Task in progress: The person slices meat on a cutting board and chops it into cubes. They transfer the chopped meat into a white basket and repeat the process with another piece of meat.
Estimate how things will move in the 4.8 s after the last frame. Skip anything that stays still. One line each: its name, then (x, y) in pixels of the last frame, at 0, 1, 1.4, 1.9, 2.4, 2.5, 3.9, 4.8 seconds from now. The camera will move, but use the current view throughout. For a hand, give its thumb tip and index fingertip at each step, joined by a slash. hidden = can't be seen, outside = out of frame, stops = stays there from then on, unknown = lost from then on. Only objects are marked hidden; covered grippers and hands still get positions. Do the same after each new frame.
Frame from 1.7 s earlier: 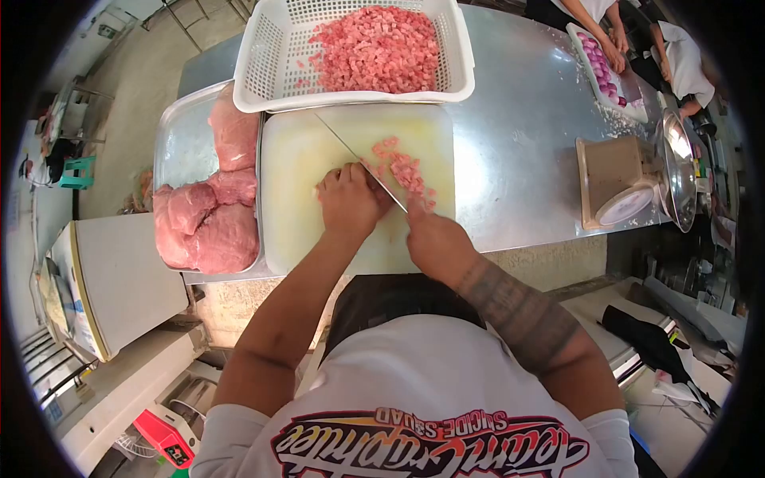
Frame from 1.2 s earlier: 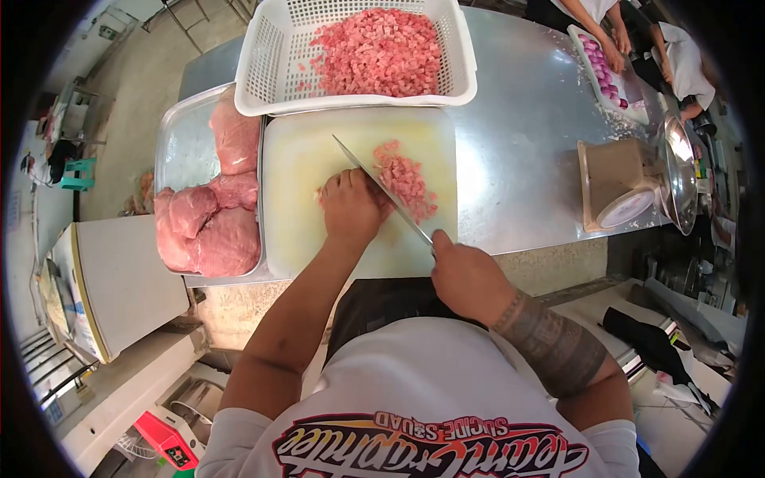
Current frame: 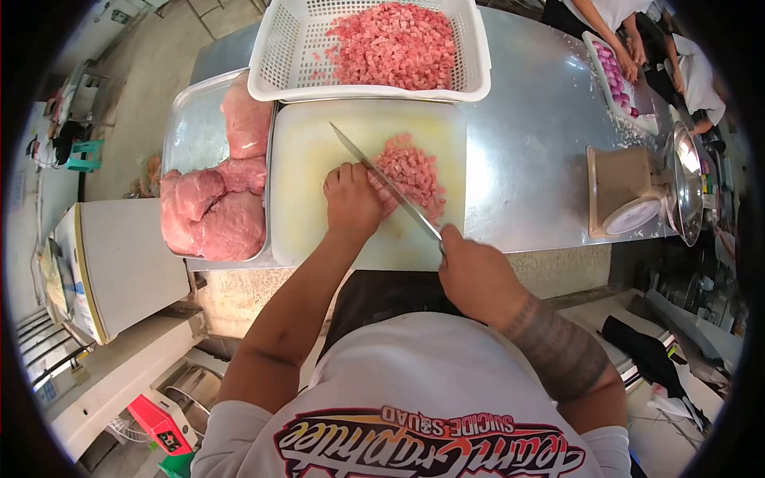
steel meat cleaver: (393, 191) (398, 179) (390, 182) (371, 165) (352, 153) (374, 166) (344, 159) (348, 175)
raw pork cut into cubes: (390, 183) (384, 173) (384, 174) (383, 172) (383, 171) (379, 171) (376, 170) (381, 174)
left hand: (390, 193)/(366, 174) (374, 184)/(340, 150) (360, 169)/(348, 156) (356, 169)/(346, 154) (359, 171)/(351, 160) (346, 170)/(343, 158) (345, 174)/(337, 159) (370, 204)/(346, 181)
right hand: (448, 261)/(446, 238) (445, 241)/(451, 230) (449, 250)/(450, 236) (431, 232)/(433, 213) (401, 209)/(403, 192) (420, 217)/(421, 201) (388, 218)/(390, 199) (402, 238)/(392, 213)

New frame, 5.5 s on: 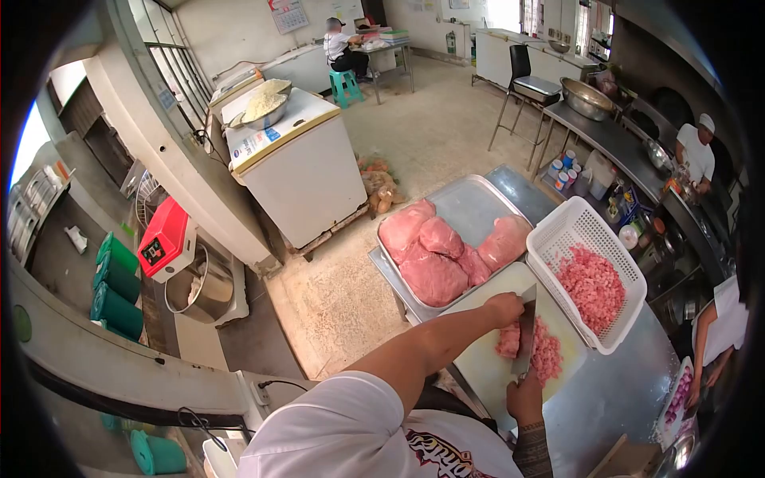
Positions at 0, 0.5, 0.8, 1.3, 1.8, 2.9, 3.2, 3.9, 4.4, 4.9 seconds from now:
steel meat cleaver: (526, 337) (526, 347) (527, 344) (527, 362) (522, 322) (523, 342) (519, 341) (518, 359) (516, 329) (513, 350)
left hand: (511, 316)/(511, 315) (411, 356)/(417, 353) (463, 337)/(455, 338) (507, 336)/(515, 325) (511, 342)/(516, 329) (506, 330)/(510, 323) stops
right hand: (515, 385)/(526, 368) (516, 394)/(525, 383) (517, 388)/(524, 386) (517, 416)/(524, 416) (512, 368)/(523, 364) (514, 393)/(523, 392) (510, 391)/(517, 391) (506, 411)/(515, 409) (504, 377)/(511, 376) (501, 401)/(509, 402)

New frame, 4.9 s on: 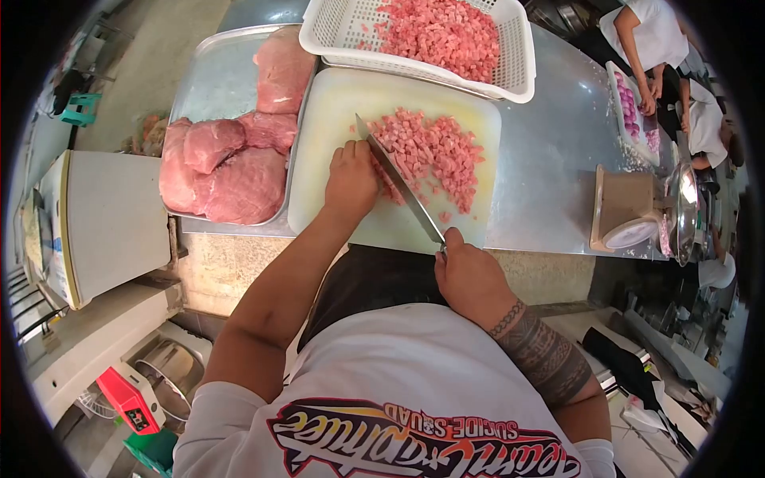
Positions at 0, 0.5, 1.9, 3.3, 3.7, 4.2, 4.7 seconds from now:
steel meat cleaver: (400, 185) (372, 158) (403, 171) (429, 127) (478, 146) (476, 155) (404, 170)
raw pork cut into cubes: (418, 155) (417, 156) (419, 156) (419, 156) (439, 162) (414, 187) (423, 190)
left hand: (368, 166)/(366, 156) (363, 162)/(363, 150) (372, 152)/(370, 141) (323, 135)/(317, 128) (428, 146)/(418, 108) (425, 144)/(432, 122) (452, 220)/(486, 184)
right hand: (441, 258)/(452, 250) (410, 230)/(418, 216) (439, 246)/(452, 240) (464, 210)/(469, 195) (500, 212)/(504, 206) (492, 235)/(500, 231) (472, 230)/(478, 217)

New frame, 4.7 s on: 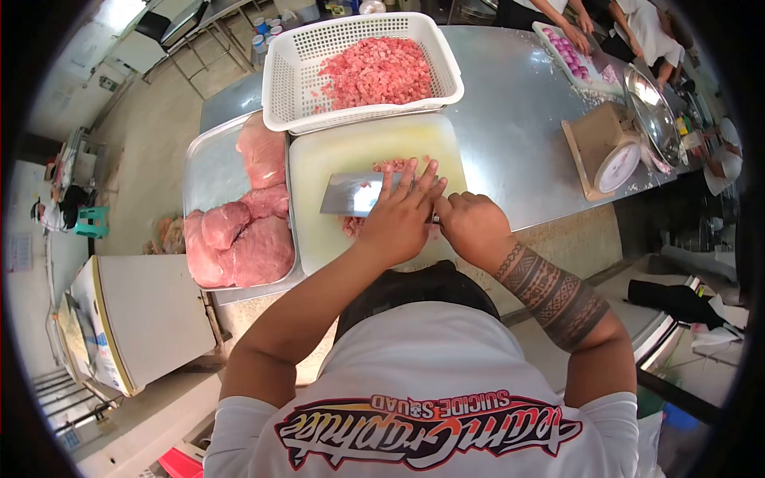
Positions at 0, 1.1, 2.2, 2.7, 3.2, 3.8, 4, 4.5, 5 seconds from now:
steel meat cleaver: (373, 196) (424, 186) (433, 139) (478, 201) (432, 164) (395, 177) (390, 192) (361, 209) (400, 67)
raw pork cut into cubes: (392, 206) (398, 195) (379, 64) hidden hidden hidden hidden hidden hidden
small heap of diced pork: hidden hidden (369, 197) (369, 197) (373, 208) (371, 199) (379, 211) (363, 211) (392, 50)
left hand: (428, 221)/(442, 180) (452, 220)/(420, 187) (398, 75)/(387, 48) (357, 164)/(345, 130) (401, 158)/(390, 122) (372, 205)/(350, 167) (409, 227)/(369, 187) (392, 213)/(354, 194) (417, 55)/(380, 23)
right hand: (448, 223)/(448, 210) (453, 232)/(451, 229) (472, 183)/(467, 185) (489, 252)/(486, 248) (452, 207)/(450, 208) (440, 204)/(435, 199) (438, 215)/(440, 210) (402, 254)/(408, 251) (426, 114)/(423, 113)

